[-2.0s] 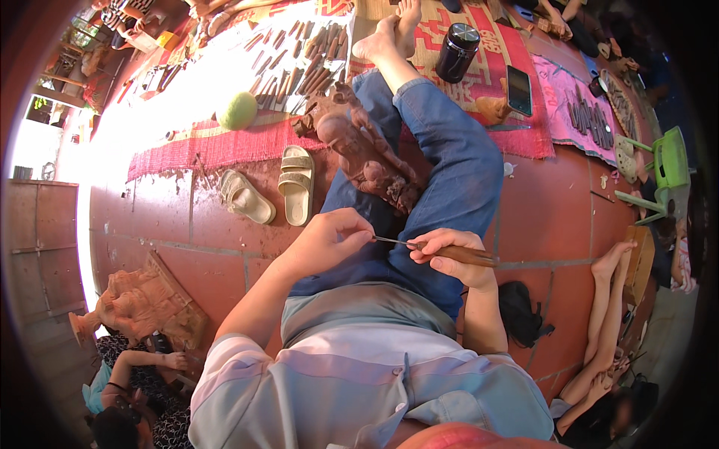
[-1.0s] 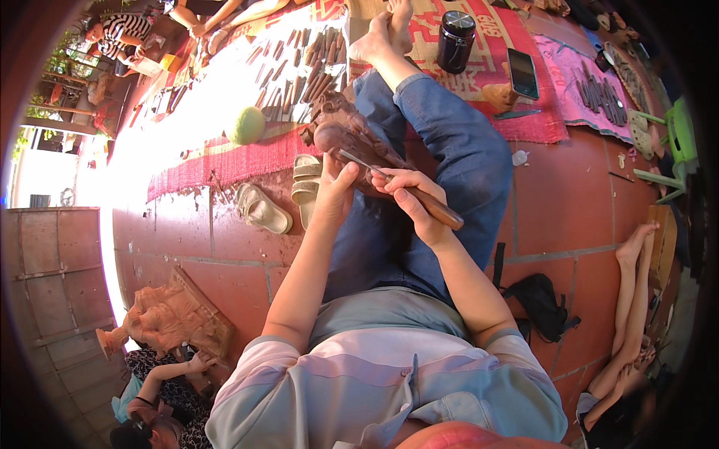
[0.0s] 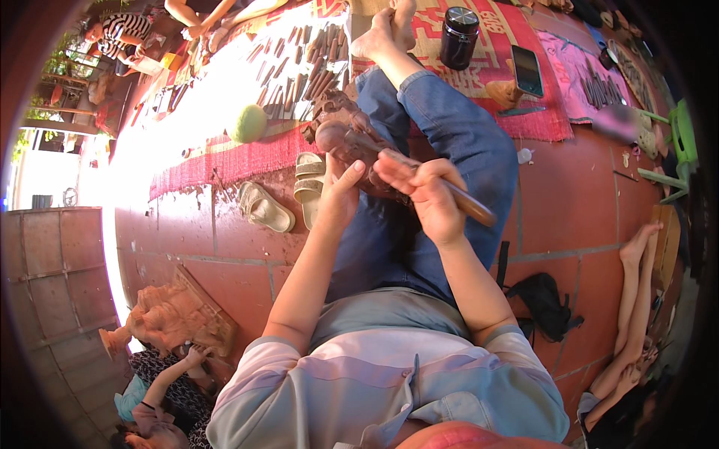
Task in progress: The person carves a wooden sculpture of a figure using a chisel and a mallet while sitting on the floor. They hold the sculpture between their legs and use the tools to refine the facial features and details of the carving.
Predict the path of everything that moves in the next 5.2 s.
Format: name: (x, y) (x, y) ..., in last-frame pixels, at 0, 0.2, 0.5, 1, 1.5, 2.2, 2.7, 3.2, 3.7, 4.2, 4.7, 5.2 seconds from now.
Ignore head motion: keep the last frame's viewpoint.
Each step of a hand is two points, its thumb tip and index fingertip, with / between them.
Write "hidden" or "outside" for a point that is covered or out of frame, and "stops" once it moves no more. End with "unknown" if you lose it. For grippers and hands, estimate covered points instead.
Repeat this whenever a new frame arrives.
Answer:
wooden-handled chisel: (425, 174) (439, 169) (461, 185) (434, 199) (426, 188) (397, 199) (397, 198) (396, 196) (399, 197) (401, 194) (440, 176) (475, 186)
left hand: (353, 157)/(351, 133) (339, 150)/(342, 135) (300, 145)/(316, 132) (302, 132)/(317, 112) (304, 140)/(320, 119) (347, 164)/(345, 129) (348, 159)/(344, 131) (347, 159)/(341, 133) (346, 162)/(344, 131) (349, 157)/(343, 134) (348, 156)/(341, 128) (320, 130)/(319, 116)
right hand: (425, 175)/(412, 177) (442, 170)/(431, 173) (447, 191)/(446, 180) (421, 201)/(412, 181) (406, 187)/(400, 180) (380, 220)/(387, 205) (376, 216)/(386, 202) (374, 212)/(387, 202) (378, 212)/(389, 202) (372, 206)/(384, 196) (417, 190)/(419, 184) (455, 185)/(460, 175)

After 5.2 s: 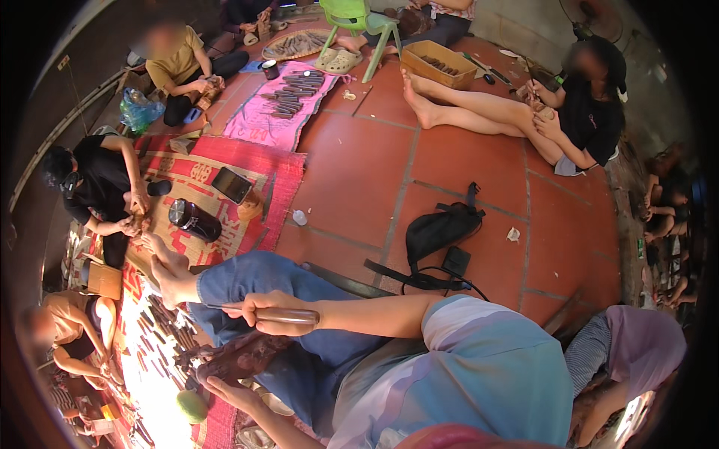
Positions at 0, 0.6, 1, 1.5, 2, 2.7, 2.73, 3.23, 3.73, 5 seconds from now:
wooden-handled chisel: (264, 313) (265, 314) (256, 335) (242, 347) (225, 362) (238, 362) (240, 360) (241, 360) (274, 368) (265, 353)
dark wooden figure sculpture: (240, 356) (245, 362) (234, 374) (225, 370) (225, 370) (225, 370) (225, 370) (225, 370) (225, 370) (230, 374)
left hand: (206, 380)/(200, 371) (209, 384)/(206, 381) (211, 388)/(188, 386) (243, 377)/(238, 371) (224, 394)/(217, 385) (226, 400)/(219, 390) (224, 399)/(217, 389) (212, 396)/(204, 389) (243, 405)/(225, 387) (233, 382)/(214, 377)
right hand: (257, 329)/(251, 322) (252, 330)/(249, 327) (247, 347)/(245, 349) (231, 364)/(237, 361) (245, 313)/(222, 284) (242, 328)/(241, 340) (242, 330)/(241, 341) (262, 320)/(251, 328) (298, 366)/(291, 369) (280, 367)/(274, 367)

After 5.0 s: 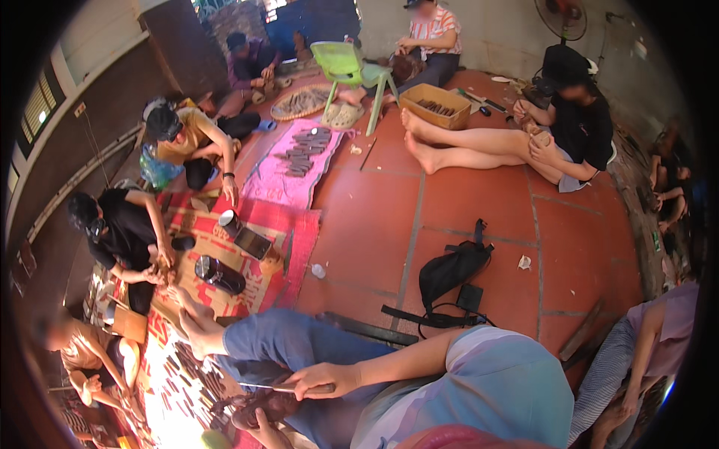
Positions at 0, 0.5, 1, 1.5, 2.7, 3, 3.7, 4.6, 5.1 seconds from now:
wooden-handled chisel: (292, 387) (293, 397) (296, 401) (293, 399) (295, 403) (292, 396) (290, 393) (292, 383) (293, 378)
left hand: (260, 416)/(242, 412) (249, 409)/(239, 402) (246, 407)/(233, 401) (235, 413)/(223, 405) (230, 419)/(231, 405) (239, 415)/(242, 402) (332, 431)/(347, 429) outside outside
right hand: (306, 400)/(300, 400) (314, 411)/(306, 409) (319, 419)/(311, 412) (317, 417)/(309, 410) (322, 421)/(311, 414) (317, 417)/(306, 411) (321, 415)/(305, 405) (304, 393)/(298, 382) (314, 391)/(306, 382)

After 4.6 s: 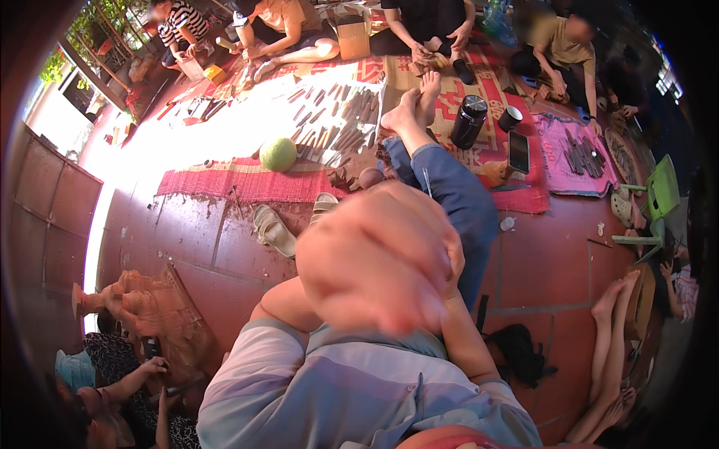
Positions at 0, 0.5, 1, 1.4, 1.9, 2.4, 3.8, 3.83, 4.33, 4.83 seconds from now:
wooden-handled chisel: (430, 232) (433, 231) (429, 239) (408, 240) (401, 237) (408, 232) (410, 232) (410, 232) (410, 231) (401, 234)
dark wooden figure sculpture: (368, 183) (368, 183) (368, 183) (389, 198) stops
left hand: (417, 312)/(401, 288) (406, 448)/(429, 423) (339, 205)/(356, 192) (370, 205)/(367, 178) (373, 198)/(371, 177) stops
right hand: (423, 248)/(433, 239) (424, 256)/(432, 246) (420, 266)/(426, 253) (397, 280)/(401, 259) (392, 273)/(397, 252) (412, 254)/(407, 249) (411, 250)/(408, 250) (410, 250)/(408, 249) (415, 246)/(409, 247) (394, 251)/(397, 249)

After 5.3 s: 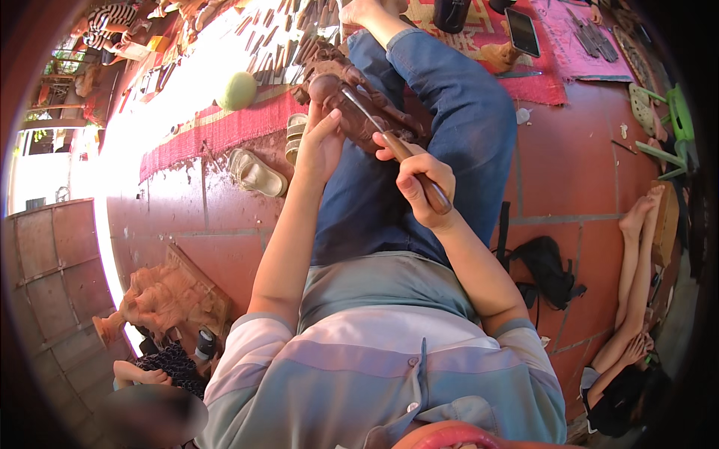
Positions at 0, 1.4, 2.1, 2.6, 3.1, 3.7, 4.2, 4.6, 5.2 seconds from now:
wooden-handled chisel: (397, 146) (391, 145) (380, 153) (400, 134) (394, 137) (398, 133) (399, 130) (406, 120) (407, 115)
left hand: (335, 112)/(330, 82) (293, 100)/(325, 85) (293, 103)/(327, 85) (308, 102)/(321, 87) (346, 110)/(328, 86) (350, 106)/(330, 85) (346, 106)/(332, 87) (348, 105)/(328, 85) (353, 110)/(330, 88)
right hand: (397, 177)/(398, 170) (387, 178)/(395, 170) (368, 185)/(380, 171) (401, 171)/(401, 161) (395, 179)/(400, 165) (401, 177)/(405, 161) (404, 173)/(408, 158) (413, 157)/(417, 147) (413, 141)/(416, 140)

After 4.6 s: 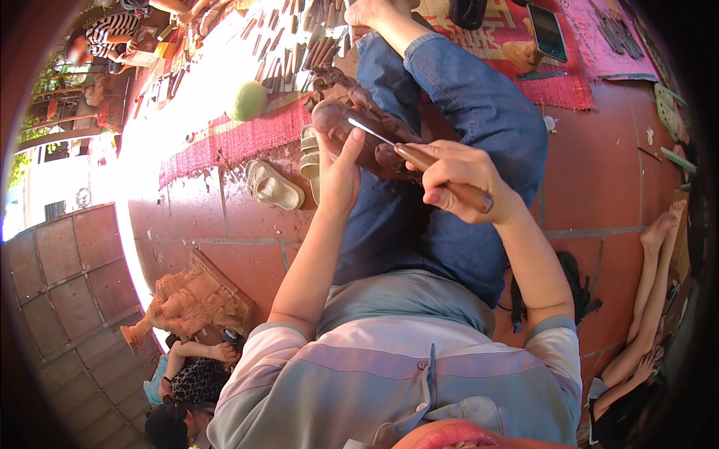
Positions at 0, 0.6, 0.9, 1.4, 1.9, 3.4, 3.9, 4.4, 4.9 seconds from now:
wooden-handled chisel: (418, 158) (419, 153) (419, 155) (417, 161) (414, 164) (428, 145) (419, 153) (442, 135) (489, 129)
dark wooden figure sculpture: (365, 127) (365, 130) (363, 129) (365, 128) (366, 127) (364, 130) (365, 129) (372, 133) (383, 129)
left hand: (357, 132)/(336, 105) (364, 135)/(339, 109) (362, 136)/(338, 106) (350, 135)/(337, 105) (356, 133)/(338, 105) (349, 135)/(338, 107) (354, 129)/(340, 106) (356, 133)/(341, 106) (362, 107)/(337, 93)
right hand: (424, 202)/(430, 188) (425, 187)/(429, 180) (422, 189)/(427, 179) (420, 201)/(426, 188) (419, 207)/(425, 193) (434, 180)/(436, 174) (423, 184)/(427, 179) (459, 159)/(454, 157) (501, 141)/(492, 146)

